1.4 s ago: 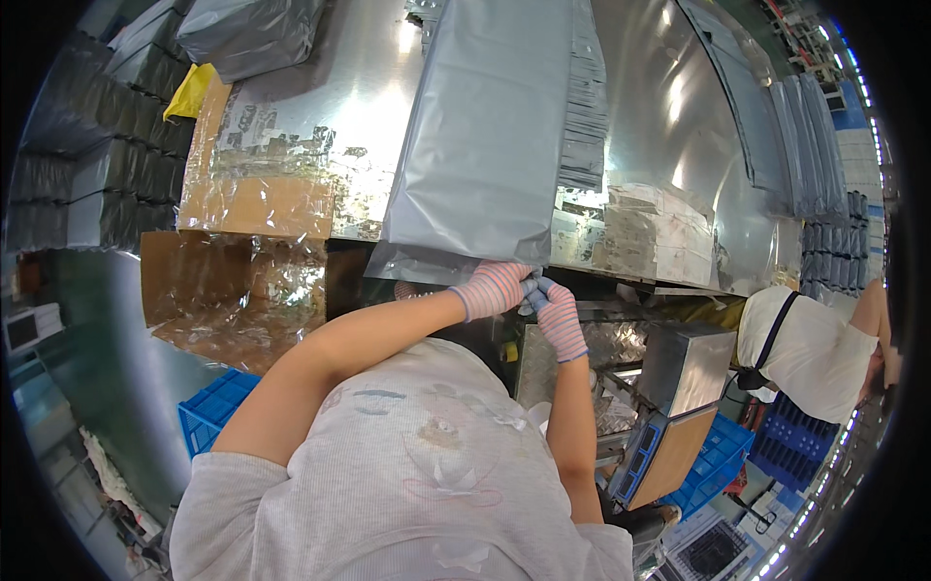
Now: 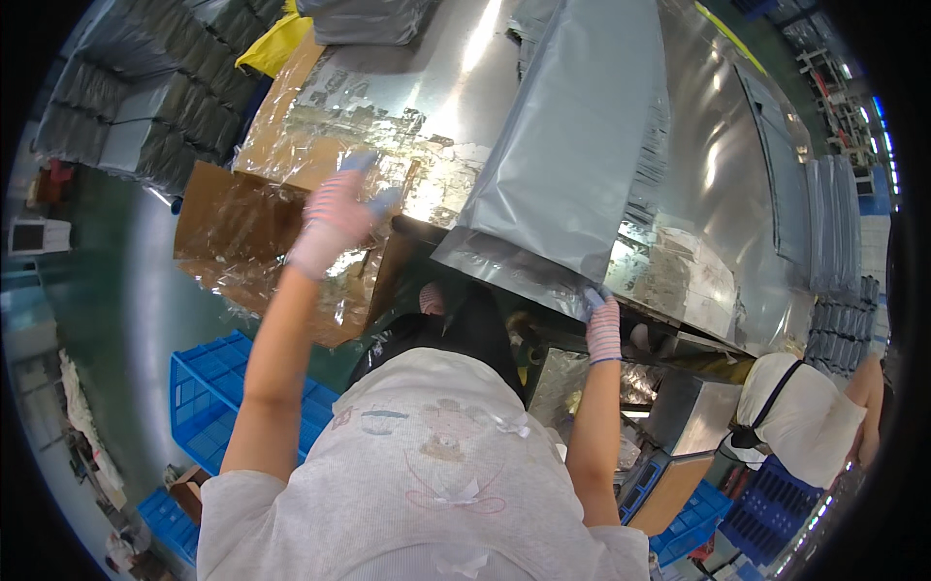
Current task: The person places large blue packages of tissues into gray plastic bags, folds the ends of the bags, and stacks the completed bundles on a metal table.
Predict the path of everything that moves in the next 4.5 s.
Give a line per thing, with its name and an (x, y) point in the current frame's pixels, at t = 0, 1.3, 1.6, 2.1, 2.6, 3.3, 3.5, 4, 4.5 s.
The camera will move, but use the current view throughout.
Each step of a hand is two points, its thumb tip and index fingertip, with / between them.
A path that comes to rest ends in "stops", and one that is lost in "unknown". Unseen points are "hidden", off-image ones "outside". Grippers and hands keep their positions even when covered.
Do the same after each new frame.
filled gray plastic bag: (567, 153) (581, 101) (578, 108) (601, 69) outside outside outside stops
left hand: (389, 192)/(370, 155) (472, 164)/(477, 184) (484, 149)/(487, 153) (543, 137)/(527, 136) outside outside (321, 57)/(321, 58) (475, 176)/(475, 176) (577, 151)/(579, 139)
right hand: (586, 293)/(588, 282) (609, 236)/(599, 242) (621, 229)/(614, 241) (646, 186)/(625, 184) (682, 60)/(676, 49) outside (424, 33)/(431, 37) (525, 229)/(519, 228) (703, 330)/(708, 338)

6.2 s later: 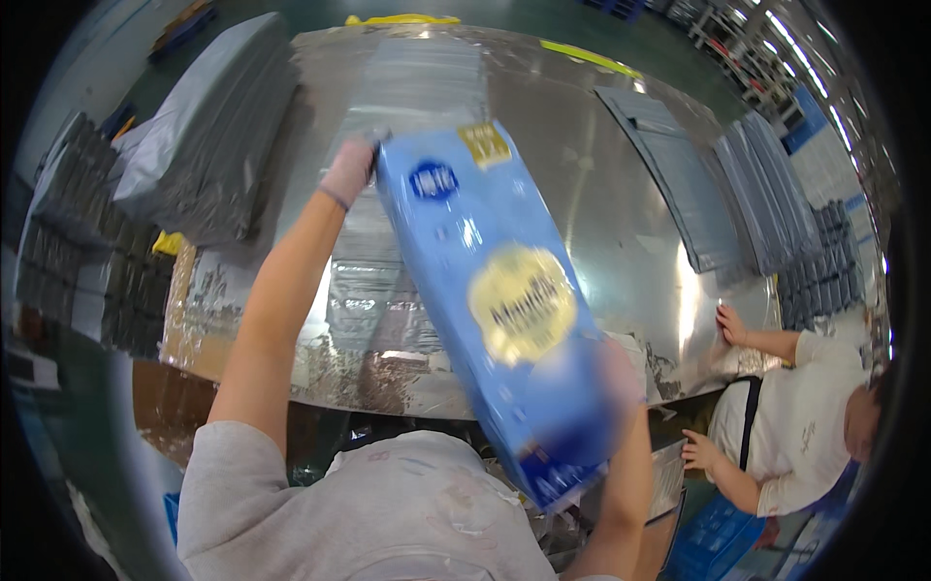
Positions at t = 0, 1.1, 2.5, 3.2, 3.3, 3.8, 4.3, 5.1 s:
blue Manhua tissue package: (498, 298) (374, 254) (376, 286) (373, 284) (373, 284) hidden hidden hidden
gray plastic bag: hidden hidden (393, 107) (412, 112) (403, 121) (402, 269) (395, 257) (390, 282)
left hand: (392, 133)/(394, 136) (331, 403)/(337, 398) (324, 208)/(322, 191) (339, 187)/(336, 189) (330, 217)/(325, 215) (330, 442)/(331, 437) (336, 410)/(340, 404) (434, 419)/(437, 409)
right hand: (585, 349)/(590, 347) (420, 409)/(423, 400) (438, 153)/(440, 152) (448, 185)/(453, 184) (444, 209)/(448, 209) (447, 456)/(447, 453) (446, 422)/(446, 429) (447, 423)/(444, 418)

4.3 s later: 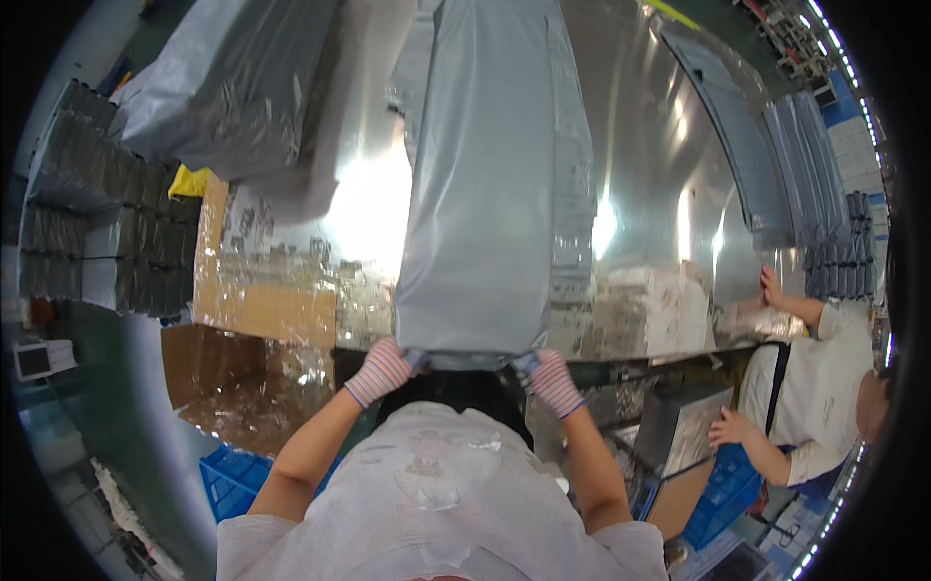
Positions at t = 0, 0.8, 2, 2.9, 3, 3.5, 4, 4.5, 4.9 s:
gray plastic bag: (483, 182) (486, 206) (499, 207) (501, 181) (503, 185) (491, 177) (476, 135) outside (213, 8)
left hand: (418, 355)/(420, 347) (532, 362)/(529, 350) (456, 316)/(443, 249) (383, 278)/(402, 294) (378, 256)/(399, 276) (414, 212)/(432, 223) (375, 178)/(403, 154) (126, 119)/(151, 73) (121, 69)/(120, 68)
right hand: (528, 362)/(527, 368) (536, 364)/(532, 358) (550, 351)/(545, 352) (564, 284)/(550, 286) (571, 284)/(557, 288) (552, 249)/(537, 246) (547, 200)/(546, 178) (264, 63)/outside (187, 39)/(243, 7)

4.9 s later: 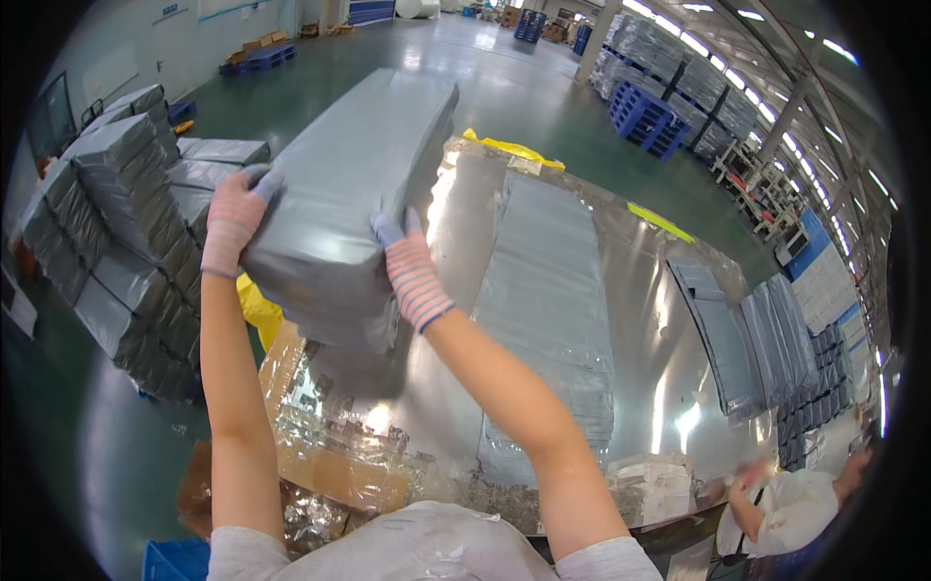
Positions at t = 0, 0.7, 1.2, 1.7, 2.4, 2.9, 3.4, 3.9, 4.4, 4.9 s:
gray plastic bag: (356, 167) (446, 162) stops
left hand: (276, 181)/(266, 171) (426, 434)/(409, 413) (521, 355)/(521, 347) (547, 350)/(535, 341) (555, 569)/(549, 565) outside (642, 535)/(643, 545) (647, 504)/(650, 505) (560, 524)/(557, 523) (575, 530)/(568, 534)
right hand: (372, 219)/(408, 205) (567, 486)/(576, 473) (588, 501)/(607, 491) (584, 494)/(605, 485) (617, 553)/(612, 538) (617, 544)/(619, 534) (570, 556)/(562, 554) (544, 532)/(542, 535) (598, 534)/(587, 519) (617, 536)/(602, 515)

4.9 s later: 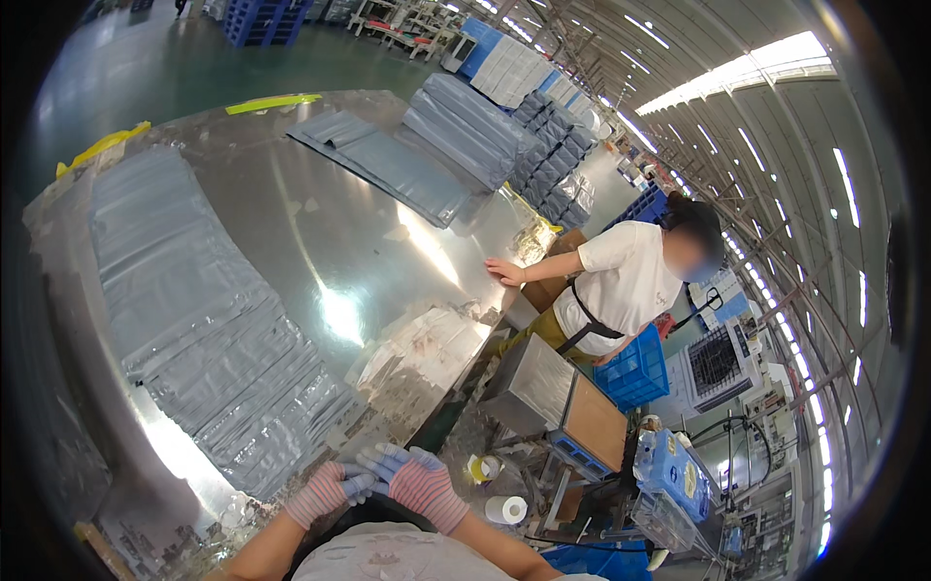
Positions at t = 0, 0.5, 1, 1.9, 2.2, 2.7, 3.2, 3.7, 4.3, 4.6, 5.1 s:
blue Manhua tissue package: (676, 474) (676, 474) (676, 474) (676, 474) (676, 474) (676, 474) (676, 474) (604, 360) (543, 303) (430, 315) (374, 261)
left hand: (372, 482)/(374, 486) (374, 489)/(377, 498) (342, 470)/(350, 478) (332, 405)/(323, 390) (279, 364)/(255, 342) (273, 368)/(249, 344) (264, 371)/(241, 347) (266, 370)/(242, 349) (272, 374)/(247, 354) (267, 385)/(247, 367) (277, 398)/(262, 390)
right hand: (417, 452)/(380, 448) (412, 441)/(371, 428) (378, 471)/(365, 468) (348, 497)/(349, 501) (403, 472)/(413, 460) (374, 482)/(371, 465) (476, 328)/(475, 326) (518, 358)/(519, 359) (407, 329)/(410, 330) (261, 260)/(255, 254) (332, 259)/(339, 264)

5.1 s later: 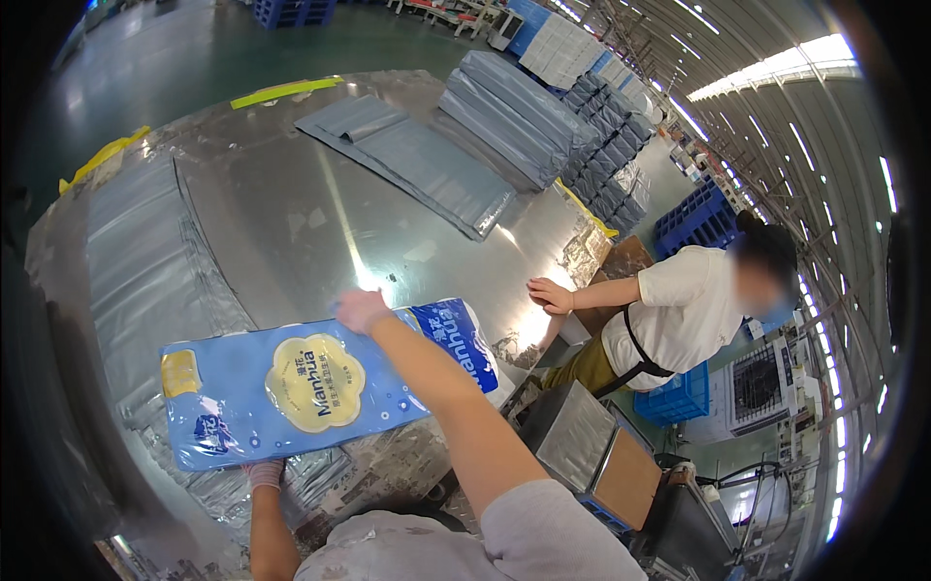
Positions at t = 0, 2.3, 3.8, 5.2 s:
blue Manhua tissue package: (327, 382) (224, 515) (239, 484) hidden
gray plastic bag: hidden (119, 303) (166, 388) (246, 504)
left hand: (276, 440)/(261, 429) (216, 554)/(204, 539) (198, 505)/(193, 498) outside
right hand: (323, 299)/(334, 300) (229, 377)/(240, 371) (278, 431)/(275, 425) (372, 549)/(365, 540)

